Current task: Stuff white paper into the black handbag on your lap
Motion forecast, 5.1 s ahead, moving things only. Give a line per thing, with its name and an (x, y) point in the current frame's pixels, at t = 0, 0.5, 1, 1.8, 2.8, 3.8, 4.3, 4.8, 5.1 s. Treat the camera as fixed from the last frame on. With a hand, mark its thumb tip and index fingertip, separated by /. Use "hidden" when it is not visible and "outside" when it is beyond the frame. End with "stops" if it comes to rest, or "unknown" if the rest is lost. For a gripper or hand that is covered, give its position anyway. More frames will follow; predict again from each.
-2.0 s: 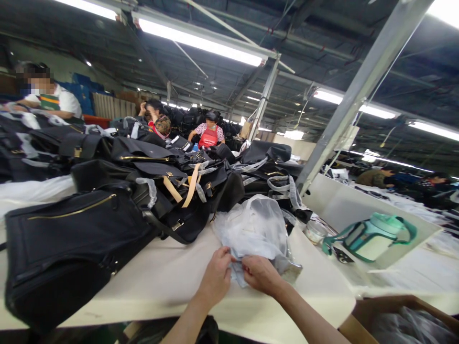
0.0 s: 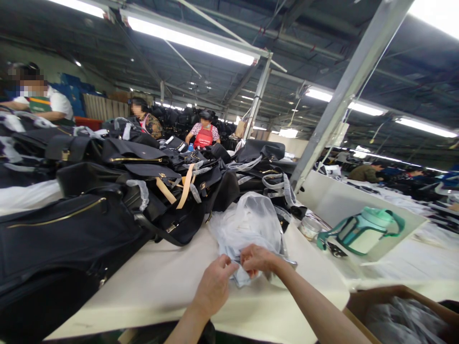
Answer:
black handbag with gold buckle: (207, 335) (207, 335) (207, 335) (207, 335) (207, 335) outside outside outside outside
white paper sheet: (241, 271) (242, 273) (242, 273) (248, 286) outside hidden hidden hidden outside
left hand: (222, 278)/(240, 274) (226, 277)/(237, 286) (224, 277)/(238, 279) (231, 279)/(239, 287) outside outside outside outside outside
right hand: (238, 269)/(243, 273) (239, 270)/(243, 272) (242, 271)/(248, 275) (259, 297)/(254, 296) outside unknown

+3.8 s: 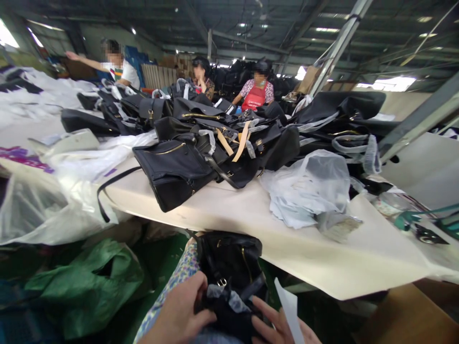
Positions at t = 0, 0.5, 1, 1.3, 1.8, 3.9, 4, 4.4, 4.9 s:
white paper sheet: hidden hidden hidden (239, 321) (227, 323) (205, 338) (201, 339) (195, 338) (194, 334)
left hand: (207, 318)/(208, 306) (208, 280)/(202, 295) (243, 287)/(232, 293) (238, 285)/(234, 290) (233, 298)/(224, 302) (214, 338)/(220, 327) (213, 333)/(219, 322) (211, 329)/(217, 318) outside/(209, 326)

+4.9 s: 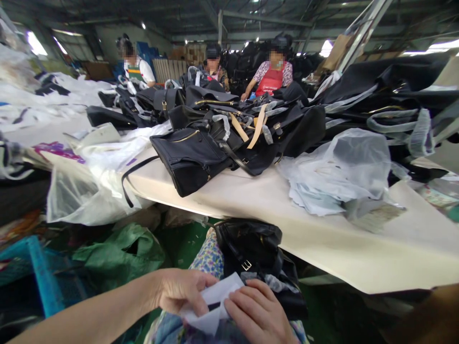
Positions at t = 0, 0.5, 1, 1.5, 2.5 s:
white paper sheet: (215, 304) (215, 300) (215, 301) (215, 301) (227, 298)
left hand: (206, 326)/(228, 300) (205, 295)/(224, 291) (214, 281)/(219, 298) (229, 306)/(233, 314) (221, 307)/(228, 296)
right hand: (238, 314)/(226, 305) (244, 308)/(229, 301) (242, 308)/(227, 302) (239, 303)/(228, 298) (233, 283)/(230, 290)

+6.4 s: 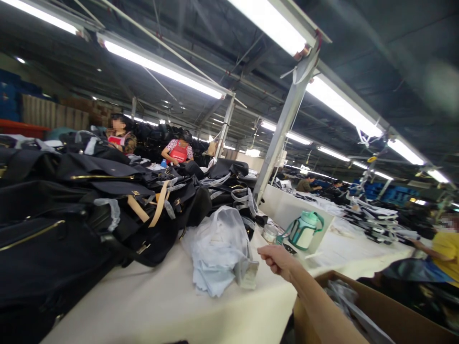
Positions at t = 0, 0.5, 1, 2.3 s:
right hand: (255, 250)/(261, 261) outside outside outside

